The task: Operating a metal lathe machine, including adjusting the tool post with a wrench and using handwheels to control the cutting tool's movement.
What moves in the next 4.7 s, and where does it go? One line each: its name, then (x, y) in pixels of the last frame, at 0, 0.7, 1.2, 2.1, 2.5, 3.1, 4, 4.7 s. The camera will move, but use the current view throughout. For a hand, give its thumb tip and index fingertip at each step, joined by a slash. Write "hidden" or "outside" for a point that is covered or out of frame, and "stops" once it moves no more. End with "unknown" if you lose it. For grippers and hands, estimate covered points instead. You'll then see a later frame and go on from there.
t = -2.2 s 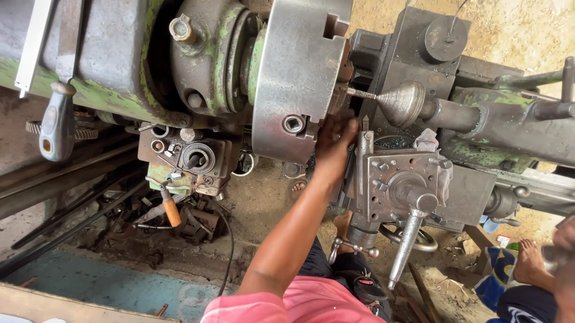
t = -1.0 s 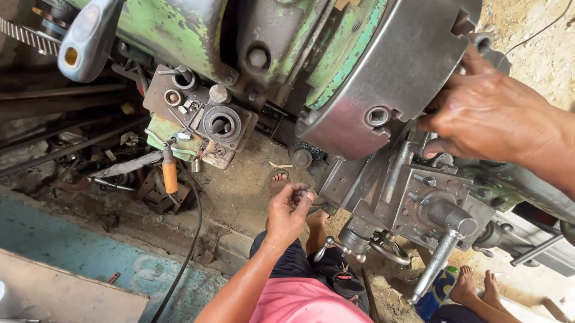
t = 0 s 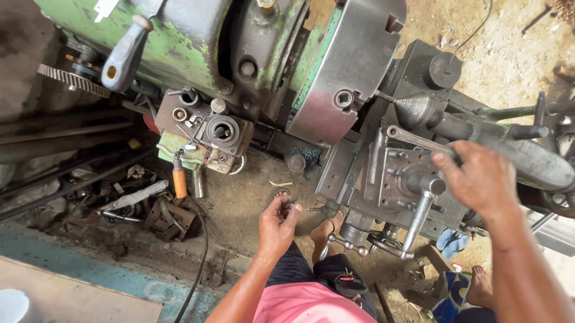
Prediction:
double-ended ring wrench: (436, 147) (430, 143) (433, 134) (437, 101) (427, 97) (417, 101) (424, 119) (469, 190)
left hand: (298, 206)/(297, 202) (303, 211)/(301, 207) (297, 212)/(296, 209) (293, 204)/(292, 203) (286, 214)/(286, 211) (304, 264)/(301, 260) outside (186, 184)/(190, 183)
right hand: (434, 156)/(449, 154) (401, 140)/(404, 125) (396, 131)/(404, 140) (399, 138)/(396, 127) (399, 139)/(394, 127) (420, 103)/(432, 87) (427, 126)/(446, 120) (451, 205)/(455, 232)

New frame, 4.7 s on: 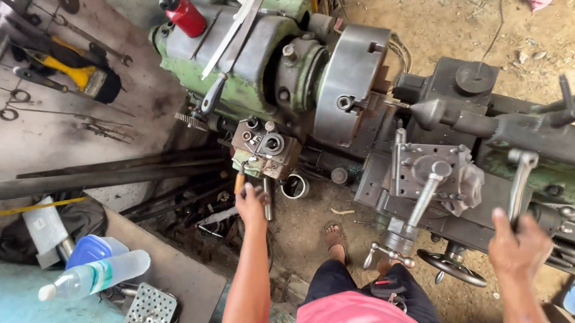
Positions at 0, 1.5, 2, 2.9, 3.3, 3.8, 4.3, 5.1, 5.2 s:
double-ended ring wrench: (518, 191) (502, 200) stops
orange-handled switch lever: (240, 182) (224, 169) stops
spoked carriage handwheel: (452, 267) (452, 267) (443, 277) (445, 272) (446, 275) (454, 274) (449, 280) (460, 287) (454, 280)
ball-ended slide crank handle: (392, 254) (392, 254) (389, 258) (384, 277) (392, 275) (399, 270) (397, 272) (390, 264) (390, 264)
left hand: (247, 185)/(250, 186) (277, 187)/(275, 186) (382, 251)/(377, 243) (379, 265)/(370, 264) (401, 278)/(397, 278) (414, 289)/(419, 290) (401, 286)/(406, 274) (279, 181)/(276, 184) (283, 180)/(280, 184)
right hand: (500, 209)/(510, 239) (449, 285)/(508, 286) (463, 290)/(467, 280) (452, 289)/(463, 264) (453, 292)/(465, 270) (475, 299)/(466, 272) (472, 309)/(458, 275) (469, 309)/(471, 278) (464, 300)/(471, 273)

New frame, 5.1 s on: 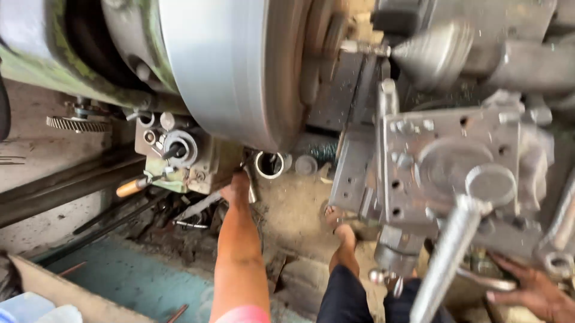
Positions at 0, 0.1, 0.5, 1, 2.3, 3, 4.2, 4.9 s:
spoked carriage handwheel: (476, 271) (469, 265) (459, 261) stops
ball-ended slide crank handle: (388, 278) (388, 278) (388, 278) (388, 278) (390, 280) (403, 291) (395, 290) (393, 287)
left hand: (238, 175)/(237, 178) (242, 173)/(242, 177) (241, 173)/(238, 182) (221, 171)/(209, 175) (418, 293)/(362, 271) (415, 302)/(369, 269) (388, 296)/(395, 287) (451, 257)/(419, 253)
right hand: (489, 300)/(490, 258) (483, 292)/(490, 253) (477, 293)/(484, 255) (478, 294)/(485, 253) (491, 297)/(479, 257) (482, 297)/(474, 257) (475, 294)/(473, 258) (472, 291)/(469, 252)

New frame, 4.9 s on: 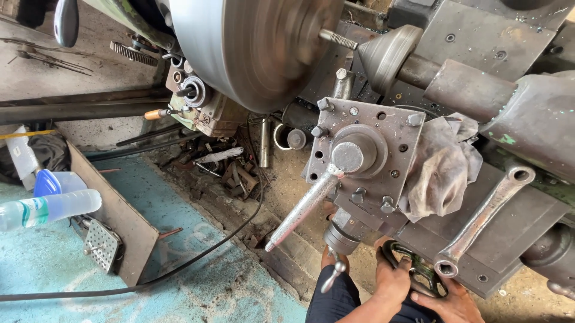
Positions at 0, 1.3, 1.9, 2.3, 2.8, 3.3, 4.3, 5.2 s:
left hand: (405, 259)/(381, 247) (408, 258)/(400, 248) (407, 253)/(400, 254) (404, 254)/(399, 255) (402, 252)/(400, 255) (401, 249)/(399, 254) (401, 243)/(400, 247) (396, 249)/(400, 249)
right hand: (411, 294)/(429, 264) (407, 284)/(440, 264) (419, 294)/(436, 263) (422, 297)/(435, 263) (424, 297)/(440, 271) (426, 297)/(440, 273) (420, 291)/(444, 277) (416, 287)/(446, 279)

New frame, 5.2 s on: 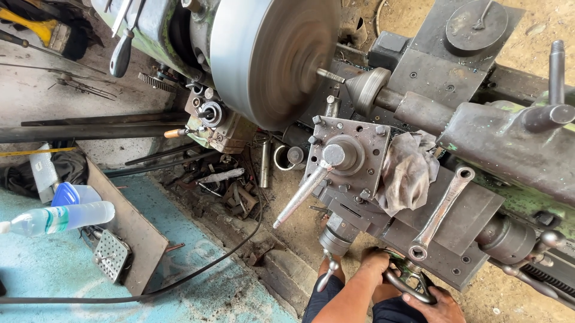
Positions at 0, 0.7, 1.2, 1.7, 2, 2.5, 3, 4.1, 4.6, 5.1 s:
right hand: (405, 292)/(434, 287) (412, 299)/(428, 273) (419, 302)/(424, 271) (417, 300)/(426, 272) (413, 298)/(423, 272) (410, 296)/(421, 270) (408, 294)/(418, 269) (400, 288)/(423, 270) (397, 282)/(430, 275) (398, 283)/(429, 276)

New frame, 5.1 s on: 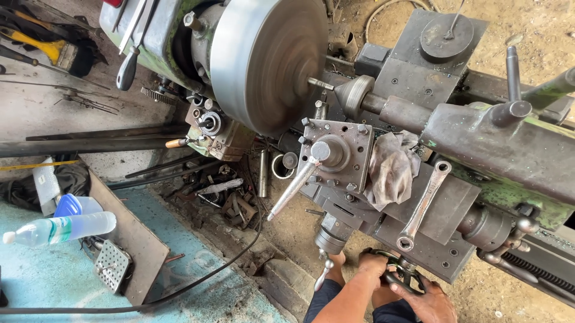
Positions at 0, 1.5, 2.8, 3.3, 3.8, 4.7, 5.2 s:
right hand: (393, 282)/(425, 275) (410, 296)/(418, 270) (406, 297)/(418, 269) (403, 294)/(419, 268) (399, 290)/(422, 270) (394, 285)/(420, 271) (392, 283)/(422, 273)

